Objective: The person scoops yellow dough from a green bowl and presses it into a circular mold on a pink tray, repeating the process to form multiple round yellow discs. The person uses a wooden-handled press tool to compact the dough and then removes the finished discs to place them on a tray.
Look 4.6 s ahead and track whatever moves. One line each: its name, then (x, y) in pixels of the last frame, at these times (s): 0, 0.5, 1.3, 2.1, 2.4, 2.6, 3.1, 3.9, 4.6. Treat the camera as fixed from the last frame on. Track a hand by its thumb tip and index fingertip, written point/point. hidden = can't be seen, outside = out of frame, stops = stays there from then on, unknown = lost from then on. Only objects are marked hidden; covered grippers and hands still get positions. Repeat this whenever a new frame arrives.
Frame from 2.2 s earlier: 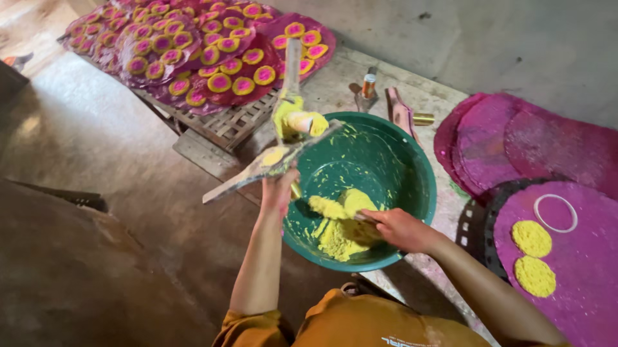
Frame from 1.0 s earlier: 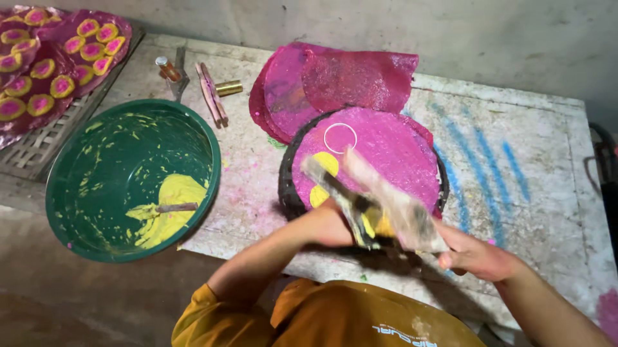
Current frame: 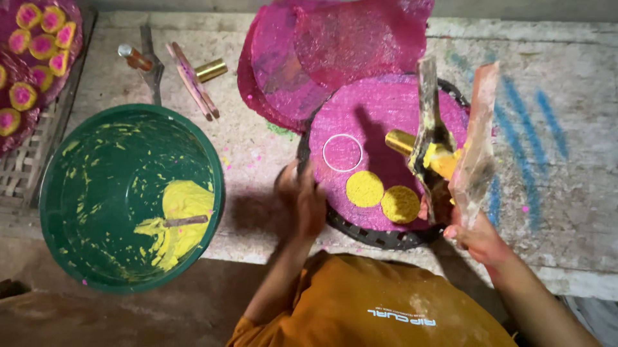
wooden dough press with brass barrel: (446, 159) (388, 161) (333, 138) (335, 136) (344, 125) (348, 127) (391, 126) (468, 144) (412, 151)
white ring mold: (342, 152) (332, 153) hidden (333, 153) (333, 153) (333, 153) (336, 157) (348, 129) (342, 157)
left hand: (323, 186)/(311, 165) (326, 146)/(323, 123) (259, 99)/(268, 99) (265, 93)/(277, 95) (275, 85)/(287, 87) (275, 85)/(288, 86) (328, 166)/(329, 124) (320, 144)/(311, 117) (343, 153)/(324, 115)
right hand: (450, 232)/(435, 184) (432, 203)/(395, 193) (362, 143)/(372, 180) (364, 142)/(373, 173) (375, 135)/(382, 157) (374, 138)/(383, 159) (431, 155)/(403, 151) (498, 186)/(452, 169) (447, 176)/(419, 182)

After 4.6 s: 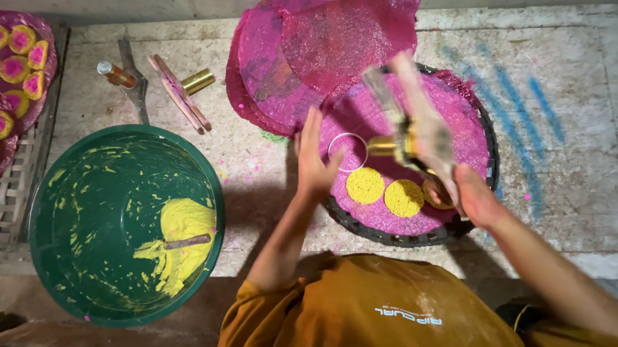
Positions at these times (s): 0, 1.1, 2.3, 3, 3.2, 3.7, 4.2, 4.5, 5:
wooden dough press with brass barrel: (417, 142) (355, 120) (369, 120) (441, 111) (486, 121) (453, 235) (401, 329) (221, 313) (44, 267)
white ring mold: (348, 152) (345, 149) (345, 149) (346, 149) (352, 124) (360, 98) stops
left hand: (351, 148)/(328, 111) (275, 87)/(294, 98) (304, 101)/(326, 100) (345, 170)/(341, 118) (352, 151)/(347, 91) (467, 252)/(468, 239) (349, 318)/(358, 301) (193, 330)/(206, 308) (68, 290)/(71, 265)
right hand: (456, 163)/(426, 171) (385, 125)/(394, 134) (401, 123)/(405, 142) (471, 135)/(443, 146) (509, 152)/(473, 156) (502, 270)/(515, 221) (462, 338)/(449, 297) (328, 296)/(306, 274) (122, 264)/(109, 247)

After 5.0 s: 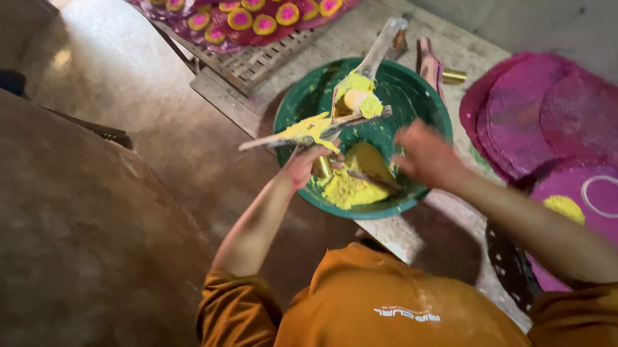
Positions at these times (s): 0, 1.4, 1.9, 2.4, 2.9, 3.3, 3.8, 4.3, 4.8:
wooden dough press with brass barrel: (328, 123) (355, 148) (317, 136) (304, 119) (320, 118) (320, 120) (334, 138) (322, 147) (316, 146)
wooden spatula: (367, 178) (401, 150) (387, 149) (382, 132) (376, 123) (366, 155) (392, 143) (374, 155) (370, 137)
left hand: (329, 151)/(336, 136) (344, 153)/(349, 120) (337, 147)/(329, 123) (323, 123)/(309, 101) (333, 126)/(292, 88) (322, 132)/(314, 96) (335, 132)/(319, 96) (336, 157)/(331, 126) (329, 147)/(317, 113)
right hand: (394, 164)/(396, 146) (428, 158)/(418, 149) (420, 164)/(411, 152) (414, 157)/(411, 153) (401, 152)/(395, 135) (387, 169)/(375, 147) (416, 140)/(409, 135) (428, 160)/(412, 150) (443, 148)/(425, 134)

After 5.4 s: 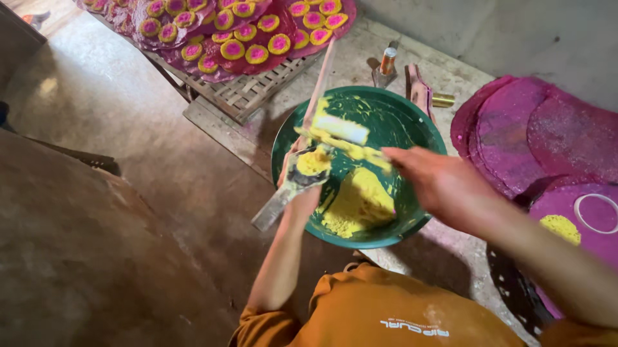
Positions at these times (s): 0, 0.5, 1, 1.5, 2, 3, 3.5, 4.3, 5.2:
wooden dough press with brass barrel: (309, 159) (321, 147) (303, 132) (494, 220) outside outside outside outside outside
wooden spatula: (357, 151) (360, 152) (348, 169) (357, 207) stops
round black tray with pink mesh liner: (575, 255) (575, 255) (575, 255) (575, 255) (575, 255) outside outside stops
left hand: (319, 156)/(308, 131) (334, 155)/(318, 134) (318, 150)/(309, 133) (460, 267)/(482, 246) outside (560, 243)/(557, 216) (595, 266)/(614, 249) (572, 152)/(591, 162) (586, 165)/(597, 172)
right hand: (405, 173)/(388, 153) (387, 177)/(378, 156) (385, 186)/(376, 166) (610, 191)/(541, 145) outside outside outside outside outside

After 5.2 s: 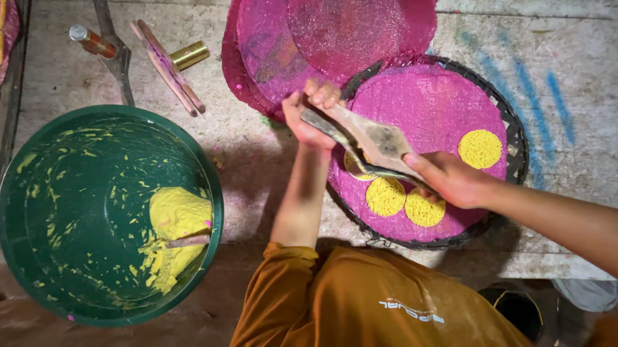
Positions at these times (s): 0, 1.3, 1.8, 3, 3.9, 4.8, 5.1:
wooden dough press with brass barrel: (375, 145) (497, 129) (418, 133) (387, 103) (408, 81) (510, 120) (528, 138)
white ring mold: (362, 162) (378, 142) (382, 124) (382, 124) (382, 124) (374, 118) (392, 125)
left hand: (297, 95)/(309, 97) (373, 168)/(373, 111) (326, 65)/(384, 54) (302, 50)/(324, 65) (340, 74)/(362, 89) (383, 138)/(372, 88) (402, 151)/(387, 97)
right hand: (410, 155)/(410, 183) (537, 171)/(484, 163) (461, 145)/(449, 178) (421, 111)/(419, 122) (444, 97)/(441, 119) (531, 153)/(492, 155) (546, 176)/(508, 172)

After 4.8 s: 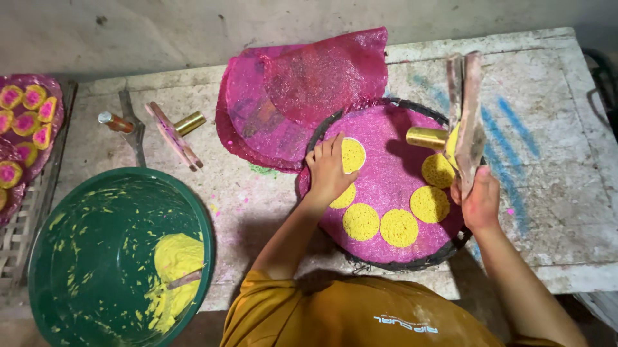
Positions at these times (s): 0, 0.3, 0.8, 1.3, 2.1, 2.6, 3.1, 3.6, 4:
wooden dough press with brass barrel: (462, 142) (485, 156) (409, 271) outside outside outside outside outside outside
wooden spatula: (183, 280) (183, 280) (183, 280) (183, 280) (152, 319) (158, 291) outside (108, 308) (68, 334)
white ring mold: (348, 155) (366, 160) (390, 176) (390, 176) (390, 176) hidden hidden hidden hidden
left hand: (358, 172)/(340, 131) (376, 182)/(352, 137) (413, 281)/(420, 260) outside outside outside outside outside outside/(55, 334)
right hand: (486, 168)/(456, 175) (510, 188)/(478, 189) (465, 304)/(468, 264) outside (170, 330)/(160, 310) (152, 310)/(155, 299) outside (99, 327)/(98, 316) outside/(58, 346)

